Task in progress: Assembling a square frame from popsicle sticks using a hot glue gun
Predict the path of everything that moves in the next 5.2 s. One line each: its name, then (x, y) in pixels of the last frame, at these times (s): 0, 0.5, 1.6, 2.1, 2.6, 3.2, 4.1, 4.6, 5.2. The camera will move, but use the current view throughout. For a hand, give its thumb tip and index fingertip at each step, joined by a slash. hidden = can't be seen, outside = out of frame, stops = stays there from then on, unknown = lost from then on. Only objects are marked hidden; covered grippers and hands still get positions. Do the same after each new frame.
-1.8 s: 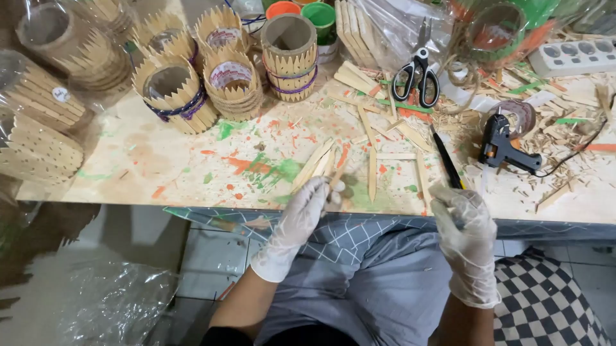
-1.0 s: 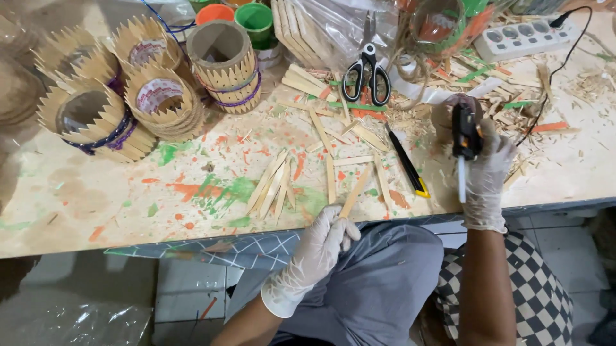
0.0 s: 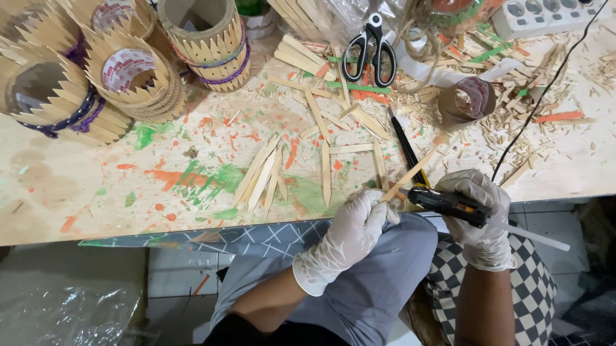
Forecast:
black hot glue gun: (450, 205) (458, 202) (476, 102) stops
wooden popsicle stick: (408, 176) (406, 180) (235, 176) (219, 187) (206, 191) (199, 192) (303, 238) (304, 239) (312, 233)
wooden popsicle stick: hidden hidden hidden hidden hidden hidden (309, 249) (316, 247) (320, 241)
left hand: (384, 204)/(391, 215) (380, 207)/(388, 219) (207, 213)/(227, 218) (196, 219)/(198, 220) (175, 213)/(181, 220) (168, 212)/(173, 220) (288, 239)/(291, 241) (296, 240)/(312, 237) (299, 239)/(317, 234)
right hand: (439, 198)/(439, 190) (453, 192)/(460, 201) (353, 175)/(339, 174) (277, 190)/(279, 189) (277, 194)/(275, 186) (273, 182)/(270, 172) (322, 241)/(317, 249) (352, 269)/(336, 244) (342, 241)/(337, 239)

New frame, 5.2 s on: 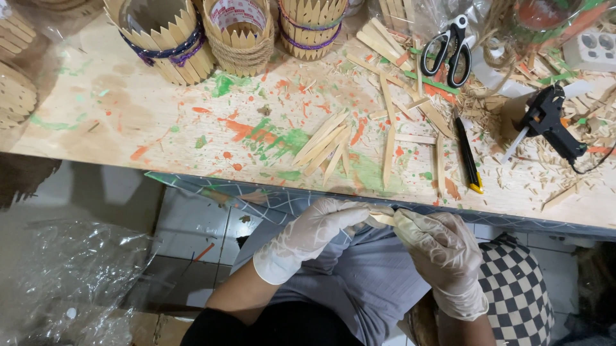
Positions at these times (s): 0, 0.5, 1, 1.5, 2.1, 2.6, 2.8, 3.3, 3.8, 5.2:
wooden popsicle stick: (377, 210) (378, 210) (398, 224) (391, 223) (393, 227) (392, 217) (394, 223) (399, 221) (391, 216) (410, 181)
wooden popsicle stick: (384, 219) (382, 217) (400, 226) (393, 226) (395, 229) (393, 219) (395, 224) (400, 222) (392, 217) (410, 181)
left hand: (366, 213)/(381, 213) (363, 211)/(374, 215) (375, 218)/(382, 212) (373, 222)/(383, 213) (373, 222)/(383, 213) (370, 211)/(375, 207) (367, 210)/(370, 207) (365, 208)/(365, 206) (361, 207)/(360, 210) (378, 185)/(380, 158)
right hand: (405, 223)/(403, 220) (433, 257)/(444, 253) (387, 240)/(419, 206) (418, 234)/(425, 228) (417, 240)/(425, 234) (417, 233)/(420, 220) (422, 233)/(426, 215) (478, 254)/(425, 218) (433, 228)/(421, 221) (438, 191)/(445, 180)

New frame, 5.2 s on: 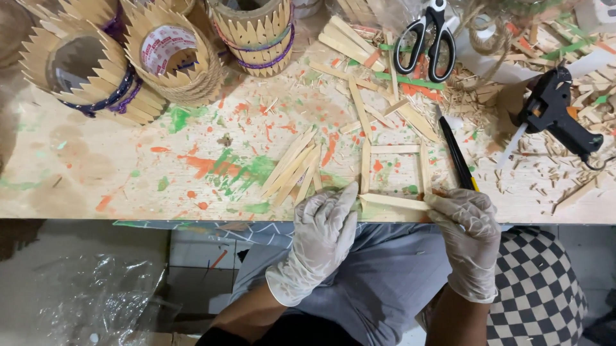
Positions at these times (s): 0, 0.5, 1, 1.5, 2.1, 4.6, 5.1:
black hot glue gun: (556, 111) (556, 111) (556, 111) (556, 111) (556, 111) (478, 208) (474, 207)
wooden popsicle stick: (395, 202) (395, 203) (396, 204) (396, 201) (398, 199) (372, 190) (369, 188)
wooden popsicle stick: (395, 202) (395, 203) (396, 204) (396, 201) (398, 199) (372, 190) (369, 188)
left hand: (356, 213)/(354, 185) (360, 213)/(354, 184) (360, 213)/(356, 182) (361, 203)/(360, 182) (367, 202)/(371, 191) (358, 212)/(360, 194) (353, 209)/(357, 196)
right hand: (427, 211)/(433, 199) (428, 210)/(431, 195) (430, 214)/(437, 200) (417, 204)/(429, 192) (444, 201)/(436, 190) (479, 218)/(484, 206) (477, 217)/(488, 205)

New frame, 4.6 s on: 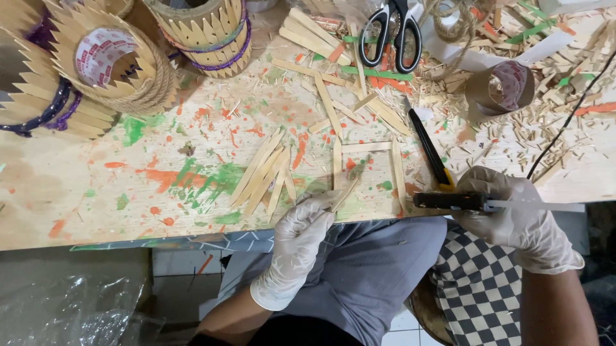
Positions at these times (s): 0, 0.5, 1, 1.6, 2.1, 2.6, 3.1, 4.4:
black hot glue gun: (452, 201) (449, 200) (470, 202) (427, 200) (427, 198) (549, 129) (532, 83) (532, 83)
wooden popsicle stick: (346, 192) (342, 192) (350, 188) (385, 181) (385, 180) (383, 181) (402, 187) (444, 185)
wooden popsicle stick: (346, 192) (342, 192) (350, 188) (385, 181) (385, 180) (383, 181) (402, 187) (444, 185)
popsicle stick frame: (367, 156) (367, 156) (367, 156) (367, 156) (367, 156) (367, 156) (367, 156) (385, 151)
left hand: (333, 216)/(334, 198) (327, 215)/(331, 201) (335, 214)/(338, 197) (372, 203)/(375, 189) (369, 202)/(373, 189) (364, 204)/(362, 189) (379, 197)/(383, 181) (344, 176)/(366, 159)
right hand: (454, 212)/(458, 199) (452, 210)/(462, 197) (467, 209)/(480, 208) (434, 206)/(437, 195) (448, 199)/(441, 203) (573, 146)/(562, 136) (548, 118)/(581, 48) (470, 194)/(468, 178)

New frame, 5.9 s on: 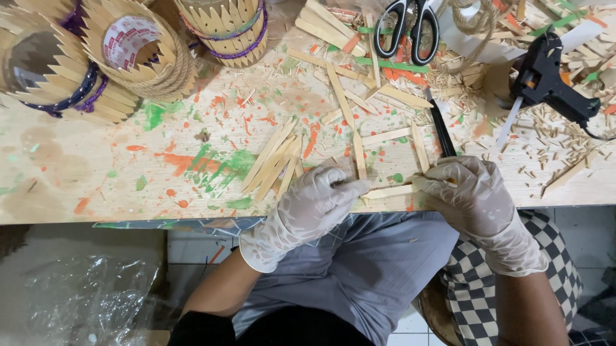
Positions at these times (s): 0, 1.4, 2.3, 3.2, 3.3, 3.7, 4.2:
left hand: (347, 191)/(367, 187) (374, 200)/(357, 185) (373, 195)/(364, 183) (346, 180)/(363, 168) (347, 179)/(363, 168) (348, 182)/(359, 171) (349, 184)/(358, 176)
right hand: (418, 190)/(417, 183) (416, 191)/(414, 176) (419, 186)/(416, 180) (380, 217)/(387, 197) (377, 216)/(385, 197) (374, 209)/(382, 195) (375, 207)/(383, 197)

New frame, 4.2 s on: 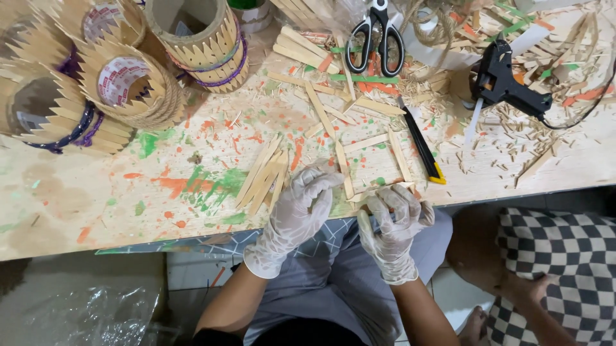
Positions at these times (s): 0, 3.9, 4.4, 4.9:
wooden popsicle stick: (381, 191) (244, 105) (243, 104) (277, 153)
wooden popsicle stick: (381, 191) (244, 105) (243, 104) (277, 153)
popsicle stick frame: (369, 152) (226, 66) (225, 66) (274, 107)
left hand: (331, 189)/(339, 181) (209, 78)/(197, 71) (206, 78)/(193, 66) (244, 117)/(233, 99)

